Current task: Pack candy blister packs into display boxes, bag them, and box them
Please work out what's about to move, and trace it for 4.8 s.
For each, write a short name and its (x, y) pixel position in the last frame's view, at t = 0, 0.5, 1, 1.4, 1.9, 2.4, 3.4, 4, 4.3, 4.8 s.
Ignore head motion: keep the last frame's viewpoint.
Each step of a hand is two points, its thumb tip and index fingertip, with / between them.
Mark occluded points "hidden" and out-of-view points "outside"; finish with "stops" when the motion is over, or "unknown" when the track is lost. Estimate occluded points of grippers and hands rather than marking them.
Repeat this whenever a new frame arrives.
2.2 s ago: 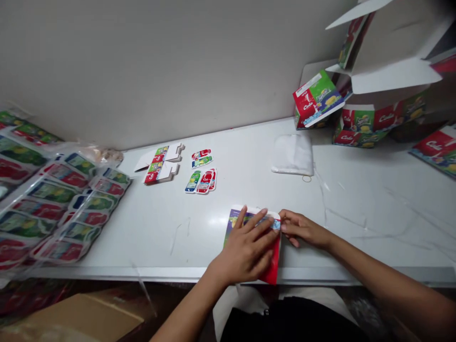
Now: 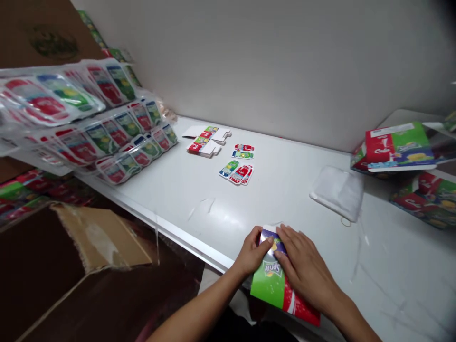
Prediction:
red and green Cola/Sprite display box: (284, 277) (286, 285) (286, 284) (286, 280) (286, 279) (287, 278) (300, 261) (274, 239) (279, 233) (279, 245)
left hand: (275, 238)/(270, 238) (274, 247)/(268, 234) (271, 236)/(272, 236) (273, 233)/(278, 235) (275, 233)/(279, 238) (281, 234)/(283, 237) (275, 259)/(283, 241) (280, 253)/(268, 210) (285, 265)/(284, 212) (281, 277)/(298, 226)
right hand: (283, 253)/(277, 231) (279, 249)/(274, 237) (276, 242)/(269, 236) (297, 250)/(292, 238) (293, 240)/(290, 237) (305, 241)/(299, 237) (361, 315)/(352, 279) (294, 257)/(293, 239) (310, 251)/(304, 239) (337, 198)/(337, 192)

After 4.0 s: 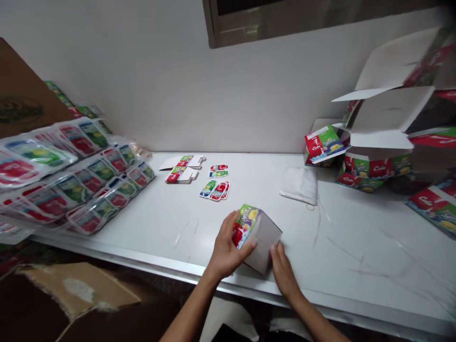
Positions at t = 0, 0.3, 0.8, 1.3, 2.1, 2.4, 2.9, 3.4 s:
clear plastic bag: hidden hidden (297, 181) (331, 173) (237, 202) (234, 208) (245, 187) (253, 184)
left hand: (254, 242)/(240, 212) (260, 251)/(252, 209) (258, 261)/(264, 216) (260, 261)/(262, 216) (218, 205)/(223, 219) (221, 206)/(229, 225) (217, 190)/(208, 179) (223, 200)/(219, 190)
right hand: (272, 246)/(271, 233) (281, 236)/(278, 229) (297, 190)/(297, 186) (346, 152)/(337, 154) (285, 182)/(278, 178) (243, 225)/(245, 208) (252, 186)/(247, 185) (263, 197)/(261, 196)

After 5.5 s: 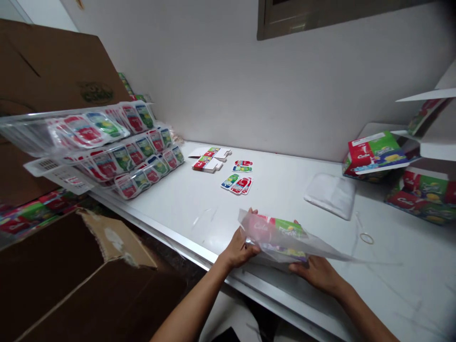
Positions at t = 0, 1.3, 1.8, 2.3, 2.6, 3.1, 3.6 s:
red and green Cola/Sprite display box: (276, 239) (268, 228) (267, 230) (265, 237) (264, 234) (262, 237) (263, 232)
clear plastic bag: (286, 241) (268, 229) (269, 241) stops
left hand: (260, 250)/(255, 213) (252, 220)/(254, 226) (256, 250)/(253, 240) (256, 257)/(241, 241) (259, 255)/(260, 237) (260, 258)/(267, 243) (265, 254)/(266, 240)

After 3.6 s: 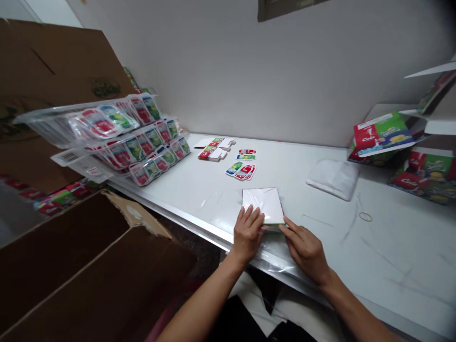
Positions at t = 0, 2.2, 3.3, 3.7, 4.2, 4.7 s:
left hand: (264, 226)/(265, 214) (242, 245)/(254, 248) (240, 247)/(243, 250) (238, 264)/(239, 269) (245, 254)/(251, 243) (244, 250)/(250, 237)
right hand: (288, 237)/(278, 225) (332, 237)/(315, 234) (295, 246)/(287, 235) (302, 254)/(291, 244) (296, 248)/(289, 251) (294, 241)/(286, 241)

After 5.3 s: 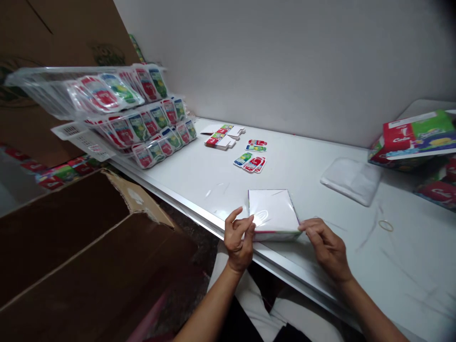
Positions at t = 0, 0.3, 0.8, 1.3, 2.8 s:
red and green Cola/Sprite display box: (273, 214) (273, 214) (273, 213) (273, 214) (208, 255)
clear plastic bag: (274, 217) (274, 216) (273, 215) (273, 217) (206, 273)
left hand: (251, 226)/(254, 219) (250, 219)/(249, 220) (245, 207)/(243, 225) (246, 215)/(246, 213) outside/(175, 261)
right hand: (309, 232)/(304, 235) (306, 223)/(304, 232) (299, 222)/(302, 239) (294, 224)/(293, 226) (226, 233)/(213, 221)

